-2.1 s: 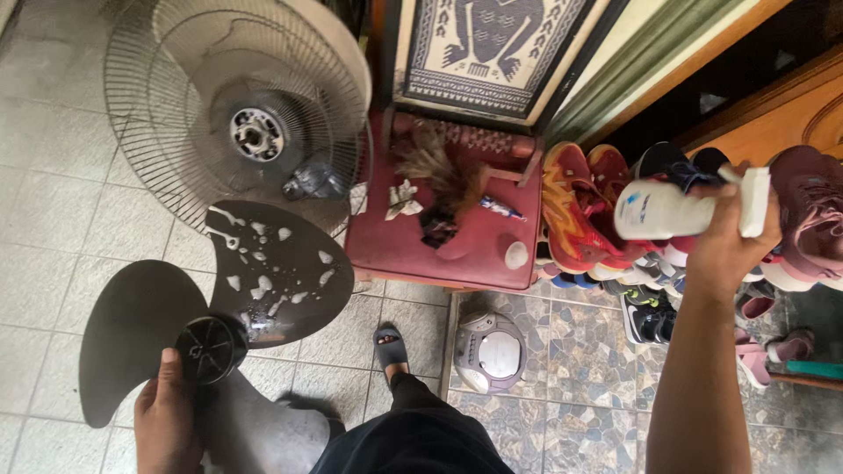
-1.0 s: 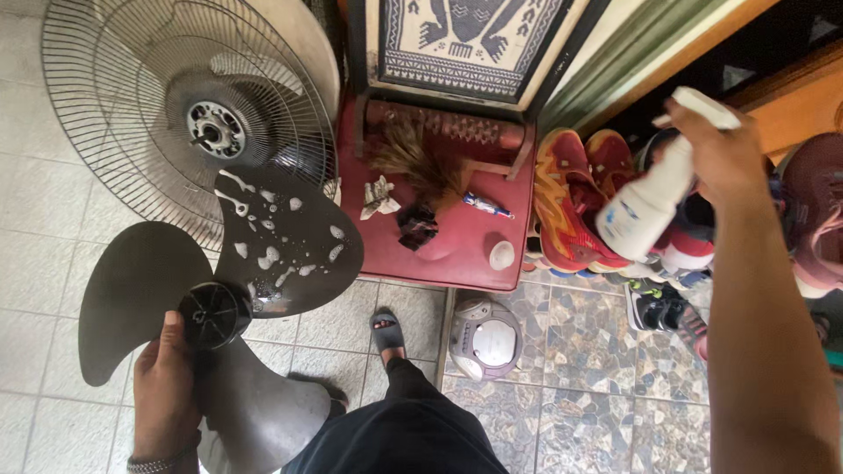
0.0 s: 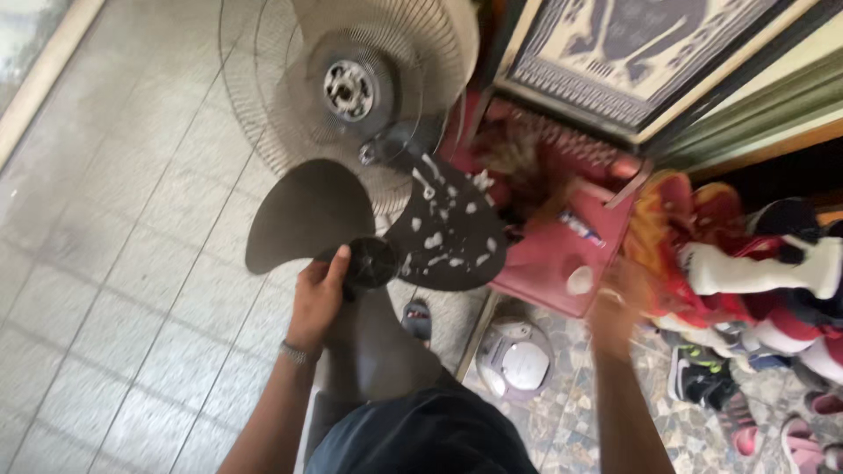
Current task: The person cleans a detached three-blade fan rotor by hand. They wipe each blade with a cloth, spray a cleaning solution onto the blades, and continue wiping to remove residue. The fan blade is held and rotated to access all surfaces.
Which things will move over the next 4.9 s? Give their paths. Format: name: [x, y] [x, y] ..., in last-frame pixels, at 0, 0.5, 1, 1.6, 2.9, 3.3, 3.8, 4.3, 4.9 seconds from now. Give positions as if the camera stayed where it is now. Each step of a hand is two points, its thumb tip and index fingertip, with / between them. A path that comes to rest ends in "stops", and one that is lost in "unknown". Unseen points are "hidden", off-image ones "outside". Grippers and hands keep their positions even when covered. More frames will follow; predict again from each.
black three-blade fan rotor: [370, 262] [353, 301] [313, 340] [298, 339] [261, 364] [255, 376] [227, 403] [191, 424] [175, 437]
small black cloth: [511, 221] [520, 254] [385, 226] [311, 270] [250, 330] [205, 309] [186, 344] [128, 325] [137, 401]
left hand: [344, 251]/[345, 277] [322, 299]/[331, 320] [282, 348]/[301, 358] [267, 351]/[293, 367] [229, 376]/[252, 378] [225, 389]/[246, 401] [199, 413]/[215, 425] [161, 437]/[178, 440] [145, 454]/[168, 456]
right hand: [611, 273]/[610, 253] [526, 247]/[529, 236] [405, 232]/[390, 218] [319, 284]/[301, 265] [264, 335]/[254, 339] [226, 324]/[218, 329] [194, 337]/[181, 348] [139, 331]/[115, 344] [140, 398]/[124, 407]

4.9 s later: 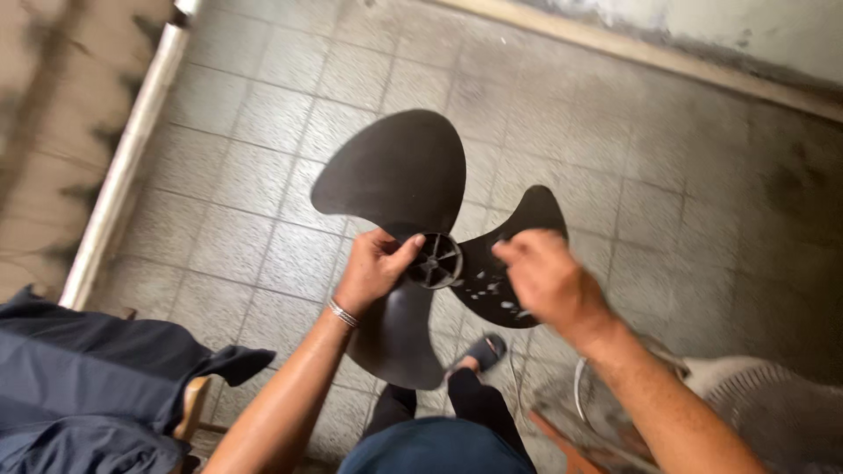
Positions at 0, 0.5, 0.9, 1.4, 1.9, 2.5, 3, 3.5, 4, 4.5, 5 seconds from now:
black three-blade fan rotor: [433, 261] [419, 218] [398, 199] [402, 201] [408, 223] [405, 218] [393, 215] [397, 211] [401, 227] [393, 224] [399, 234]
small black cloth: [503, 250] [497, 190] [418, 231] [447, 176] [440, 217] [433, 229] [474, 221] [476, 210] [520, 191] [533, 194] [518, 203]
left hand: [420, 240]/[409, 252] [398, 201]/[387, 225] [373, 179]/[370, 202] [375, 186]/[374, 207] [386, 206]/[381, 223] [379, 202]/[375, 234] [366, 205]/[374, 231] [370, 203]/[373, 239] [374, 211]/[378, 240] [370, 207]/[372, 239] [375, 219]/[372, 246]
right hand: [514, 258]/[503, 245] [499, 214]/[492, 197] [431, 233]/[423, 226] [451, 193]/[446, 180] [451, 229]/[442, 216] [443, 228]/[439, 213] [485, 232]/[482, 218] [479, 225]/[476, 213] [525, 200]/[526, 184] [538, 198]/[538, 182] [520, 210]/[519, 193]

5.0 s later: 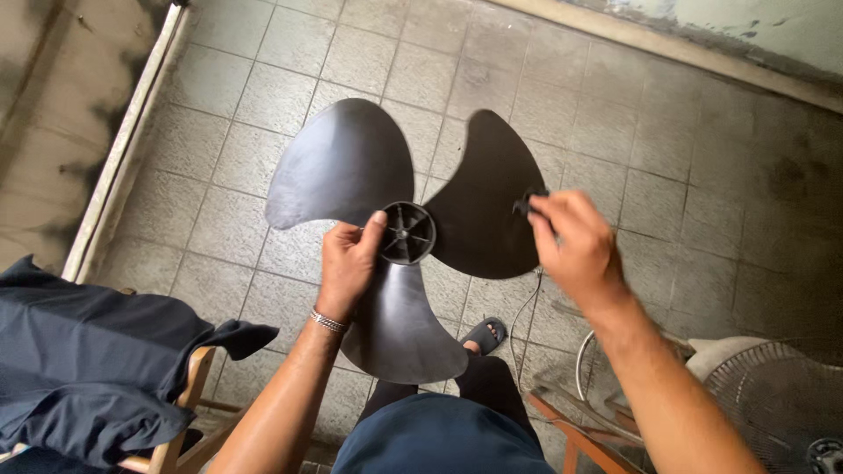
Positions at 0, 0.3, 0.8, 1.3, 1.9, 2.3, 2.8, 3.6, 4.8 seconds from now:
black three-blade fan rotor: [406, 233] [424, 240] [426, 249] [436, 253] [434, 246] [408, 245] [386, 221] [397, 243] [394, 248]
small black cloth: [529, 204] [462, 209] [506, 162] [472, 222] [459, 219] [584, 150] [550, 178] [526, 182] [535, 182]
left hand: [382, 218]/[378, 246] [404, 220]/[392, 245] [405, 232]/[392, 249] [421, 238]/[404, 233] [420, 229]/[396, 231] [391, 218]/[375, 239] [366, 205]/[358, 230] [378, 222]/[366, 241] [380, 226]/[367, 241]
right hand: [532, 211]/[532, 194] [480, 216]/[476, 207] [506, 183]/[504, 173] [497, 223]/[491, 213] [476, 231]/[468, 223] [583, 145]/[580, 131] [557, 187]/[552, 173] [537, 172]/[521, 169] [522, 187]/[522, 175]

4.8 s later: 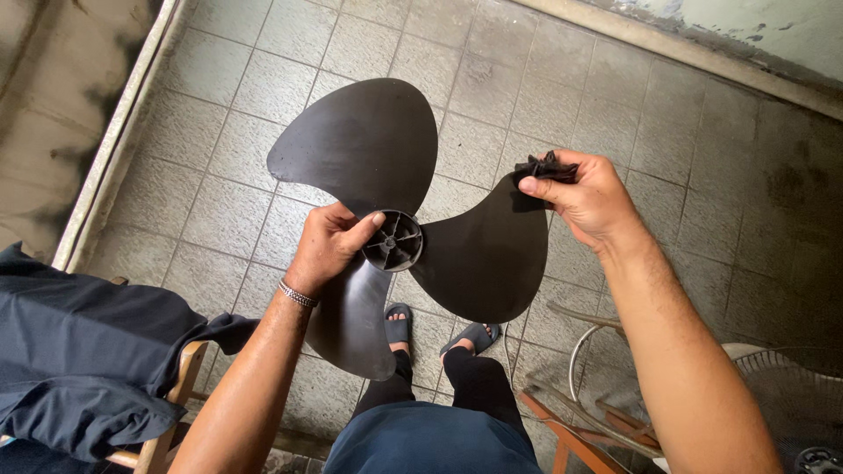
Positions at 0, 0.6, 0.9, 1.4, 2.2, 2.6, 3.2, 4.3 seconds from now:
black three-blade fan rotor: [393, 241] [381, 227] [379, 208] [400, 214] [422, 229] [423, 229] [416, 218] [405, 228]
small black cloth: [540, 179] [554, 243] [620, 229] [467, 252] [464, 203] [460, 209] [459, 257] [466, 201]
left hand: [379, 218]/[365, 233] [366, 202]/[356, 224] [358, 189]/[350, 216] [378, 196]/[374, 226] [404, 210]/[394, 236] [403, 205]/[392, 227] [394, 201]/[388, 224] [385, 209]/[376, 241]
right hand: [527, 184]/[527, 171] [558, 234]/[558, 226] [617, 216]/[620, 205] [478, 263]/[474, 222] [472, 225]/[463, 208] [475, 222]/[466, 204] [476, 270]/[461, 252] [470, 214]/[462, 202]

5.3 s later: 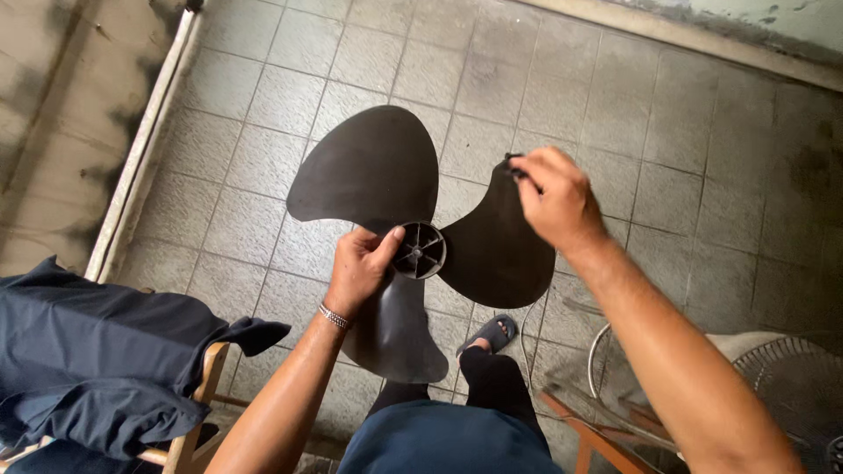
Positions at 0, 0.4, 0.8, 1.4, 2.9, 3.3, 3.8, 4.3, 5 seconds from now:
black three-blade fan rotor: [418, 250] [426, 232] [416, 231] [427, 232] [397, 230] [406, 238] [400, 218] [436, 212] [470, 220]
small black cloth: [514, 166] [497, 217] [481, 258] [471, 217] [611, 241] [560, 229] [519, 222] [507, 237] [622, 238]
left hand: [398, 235]/[384, 257] [400, 212]/[390, 243] [391, 216]/[391, 247] [407, 219]/[407, 243] [372, 216]/[380, 240] [380, 222]/[385, 247] [377, 207]/[384, 234] [409, 196]/[409, 227] [447, 206]/[436, 241]
right hand: [521, 183]/[511, 174] [496, 238]/[485, 226] [481, 271]/[471, 252] [480, 226]/[471, 216] [605, 248]/[613, 232] [569, 245]/[568, 223] [523, 227]/[520, 218] [515, 252]/[505, 237] [627, 257]/[618, 243]

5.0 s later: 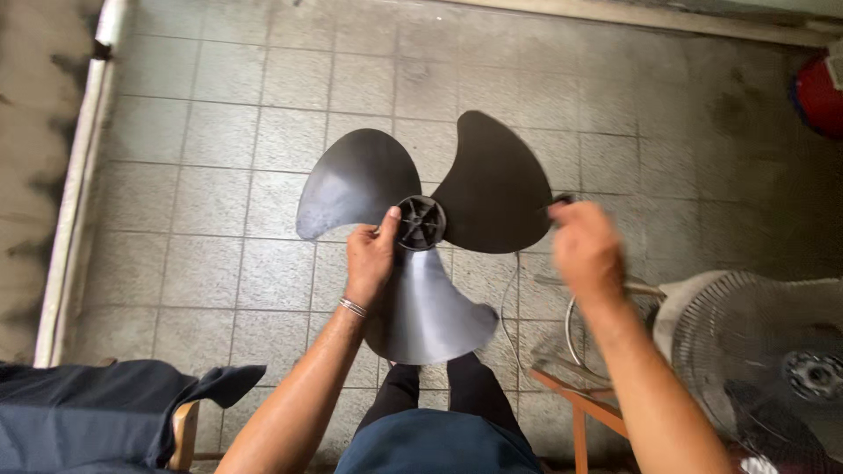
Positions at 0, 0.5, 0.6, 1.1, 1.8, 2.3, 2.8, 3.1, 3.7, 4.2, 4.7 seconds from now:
black three-blade fan rotor: [419, 222] [451, 253] [460, 265] [491, 294] [489, 319] [507, 347] [571, 306] [555, 326] [522, 318] [565, 353] [614, 392]
small black cloth: [560, 207] [561, 286] [573, 275] [543, 286] [642, 283] [626, 385] [626, 405] [611, 431] [653, 433] outside outside
left hand: [394, 215]/[392, 251] [431, 239]/[431, 267] [442, 249]/[441, 273] [481, 273]/[470, 284] [486, 303]/[467, 312] [531, 331]/[494, 307] [481, 377]/[465, 352] [533, 334]/[524, 335] [513, 323]/[501, 332] [558, 353]/[543, 362] [610, 384]/[594, 381]
right hand: [568, 223]/[557, 212] [582, 307]/[576, 283] [585, 290]/[575, 270] [567, 290]/[554, 283] [646, 285]/[633, 273] [616, 376]/[608, 375] [619, 397]/[617, 388] [606, 417]/[602, 407] [642, 447]/[651, 432] outside outside

